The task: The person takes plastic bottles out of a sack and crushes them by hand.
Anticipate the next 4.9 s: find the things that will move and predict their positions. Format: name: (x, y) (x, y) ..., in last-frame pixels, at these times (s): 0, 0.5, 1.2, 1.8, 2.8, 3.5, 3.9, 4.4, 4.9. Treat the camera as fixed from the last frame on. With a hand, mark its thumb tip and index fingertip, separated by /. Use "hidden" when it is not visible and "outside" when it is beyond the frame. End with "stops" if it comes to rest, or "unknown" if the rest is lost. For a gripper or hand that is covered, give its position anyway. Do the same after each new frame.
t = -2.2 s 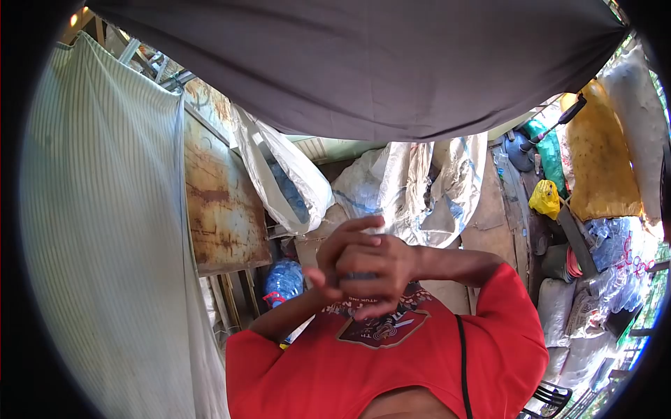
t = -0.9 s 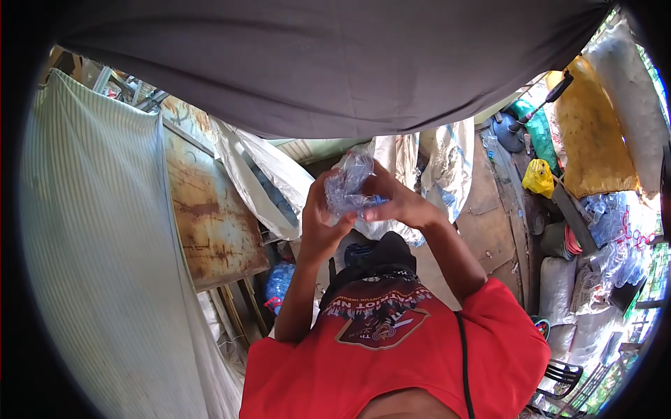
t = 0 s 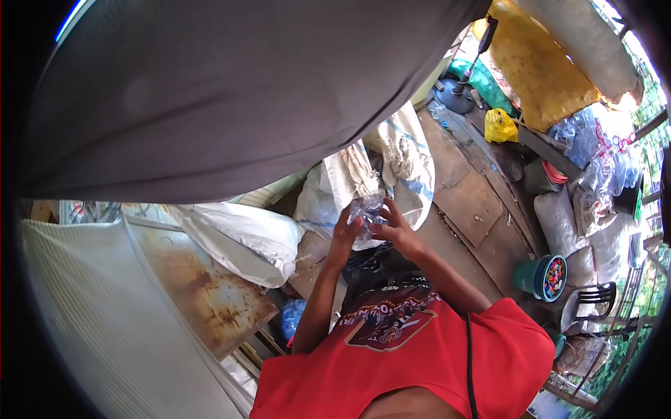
clear colourless plastic bottle: hidden hidden hidden hidden hidden (239, 247) (308, 206) (380, 167) (395, 177)
white sack of bottles: (243, 241) (243, 241) (243, 241) (246, 235) (253, 234) (233, 234) (254, 231) stops
left hand: (359, 217)/(359, 203) (350, 220)/(349, 217) (318, 242)/(311, 240) (295, 248)/(287, 240) (292, 249)/(286, 252) (235, 277)/(225, 264) (274, 244)/(273, 221) (367, 159)/(359, 144) (381, 156)/(380, 149)
right hand: (371, 223)/(381, 198) (418, 202)/(433, 199) (379, 191)/(382, 194) (273, 255)/(269, 253) (292, 262)/(285, 253) (287, 240)/(285, 241) (335, 168)/(330, 173) (405, 169)/(385, 168) (416, 199)/(379, 194)

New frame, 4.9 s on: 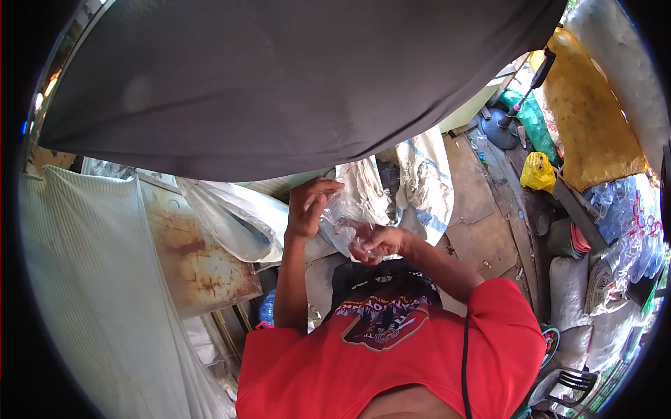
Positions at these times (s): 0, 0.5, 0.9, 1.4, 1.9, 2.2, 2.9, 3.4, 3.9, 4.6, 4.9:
clear colourless plastic bottle: (344, 218) (337, 213) (341, 214) (346, 222) (345, 233) (342, 233) (341, 234) (335, 241) (331, 224) (351, 212) (357, 219)
left hand: (321, 196)/(335, 185) (315, 183)/(325, 185) (324, 187)/(336, 182) (333, 198)/(341, 193) (322, 192)/(336, 211) (315, 200)/(329, 210) (293, 207)/(324, 235) (261, 216)/(298, 247) (283, 212)/(300, 225) (324, 171)/(341, 186) (341, 176)/(345, 198)
right hand: (362, 248)/(333, 228) (341, 230)/(344, 198) (354, 228)/(351, 188) (365, 213)/(338, 235) (360, 227)/(345, 242) (347, 234)/(347, 224) (355, 245)/(351, 222) (347, 251)/(350, 218) (345, 234)/(344, 201) (372, 221)/(367, 198) (378, 227)/(372, 210)

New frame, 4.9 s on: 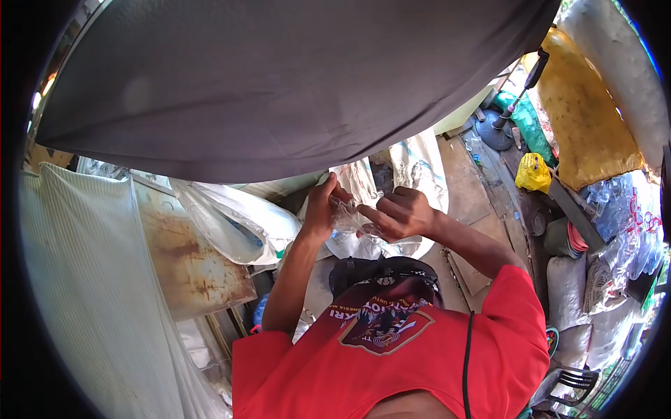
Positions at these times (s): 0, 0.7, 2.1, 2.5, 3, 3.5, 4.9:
clear colourless plastic bottle: (347, 215) (345, 215) hidden (355, 239) (392, 220) (392, 192) hidden
white sack of bottles: (239, 221) (239, 221) (239, 221) (239, 221) (239, 221) (239, 221) (222, 213)
left hand: (331, 172)/(335, 195) (332, 178)/(337, 207) (361, 251)/(387, 278) (307, 192)/(335, 196) (394, 232)/(387, 204) (354, 232)/(347, 220) (263, 242)/(261, 237)
right hand: (369, 224)/(361, 205) (361, 260)/(357, 222) (360, 335)/(343, 320) (366, 227)/(348, 222) (398, 230)/(404, 215) (389, 205)/(407, 179) (261, 259)/(257, 250)

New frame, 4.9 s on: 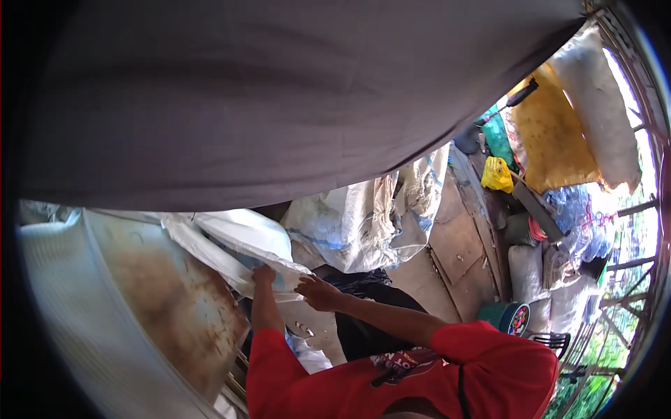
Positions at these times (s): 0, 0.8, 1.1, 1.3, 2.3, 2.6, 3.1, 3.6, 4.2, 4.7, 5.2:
bluish plastic bottle with blue neck ring: hidden hidden hidden (277, 282) (473, 277) (496, 269) (504, 277) (510, 316) (503, 298) (500, 300) (499, 332)
white sack of bottles: (241, 249) (252, 249) (254, 256) (255, 263) (283, 281) stops
left hand: (273, 270)/(266, 263) (273, 274)/(267, 267) (272, 271)/(267, 266) (285, 288)/(276, 284) (454, 301)/(446, 292) (498, 292)/(482, 281) (456, 323)/(448, 275) (479, 355)/(457, 329) (458, 313)/(442, 304) (497, 322)/(481, 288) (476, 346)/(485, 317)
right hand: (306, 300)/(296, 289) (316, 305)/(303, 294) (320, 313)/(308, 303) (325, 314)/(314, 305) (504, 227)/(479, 224) (518, 215)/(500, 219) (559, 236)/(540, 243) (559, 281)/(537, 281) (556, 269)/(535, 271) (530, 250)/(516, 265) (534, 305)/(492, 316)

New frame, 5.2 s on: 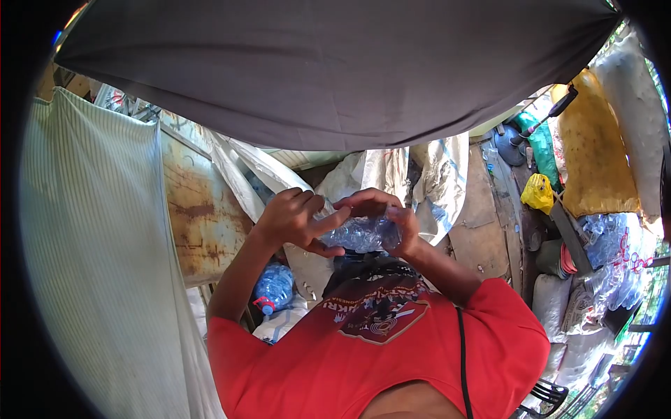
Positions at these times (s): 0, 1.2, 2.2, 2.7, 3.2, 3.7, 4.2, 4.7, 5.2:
bluish plastic bottle with blue neck ring: (361, 233) (330, 197) (326, 204) (324, 208) (343, 204) (359, 216) (372, 243) (359, 202) (340, 217)
left hand: (344, 246)/(345, 205) (269, 153)/(295, 158) (258, 163)/(273, 195) (314, 167)/(332, 194) (330, 197)/(335, 202) (317, 201)/(332, 197) (317, 247)/(355, 243) (308, 182)/(341, 168) (321, 184)/(354, 201)
right hand: (395, 209)/(348, 203) (361, 234)/(376, 220) (350, 210)/(332, 188) (370, 219)/(348, 197) (376, 206)/(355, 199) (396, 196)/(364, 201) (419, 204)/(376, 215) (400, 182)/(370, 176) (382, 237)/(365, 216)

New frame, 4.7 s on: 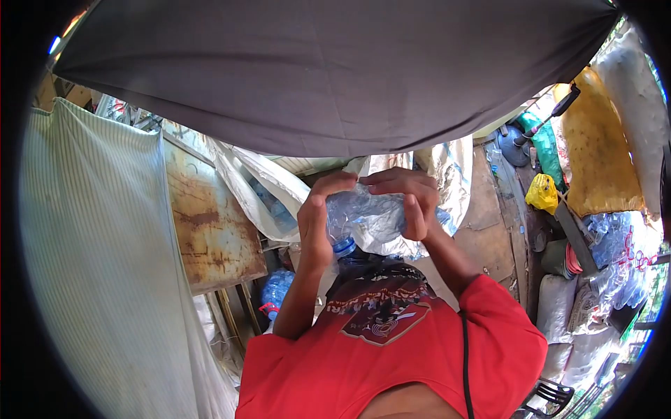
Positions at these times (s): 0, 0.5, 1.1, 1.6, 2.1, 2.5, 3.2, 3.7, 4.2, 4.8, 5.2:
bluish plastic bottle with blue neck ring: (364, 216) (345, 230) (367, 253) (368, 271) (390, 317) (375, 301) (349, 301) (353, 290) (356, 283) (374, 325) (381, 336)
left hand: (313, 197)/(345, 180) (326, 197)/(360, 212) (328, 256)/(340, 240) (334, 281)/(338, 263) (353, 340)/(353, 323) (346, 332)/(379, 304) (316, 241)/(356, 284) (297, 284)/(351, 284) (301, 258)/(348, 269) (358, 345)/(401, 304) (379, 356)/(411, 315)
right hand: (406, 195)/(375, 189) (387, 250)/(371, 228) (399, 228)/(375, 240) (394, 234)/(356, 236) (403, 275)/(382, 304) (398, 286)/(380, 290) (387, 331)/(384, 312) (386, 306)/(380, 301) (385, 296)/(380, 295) (403, 319)/(383, 323) (387, 338)/(352, 337)

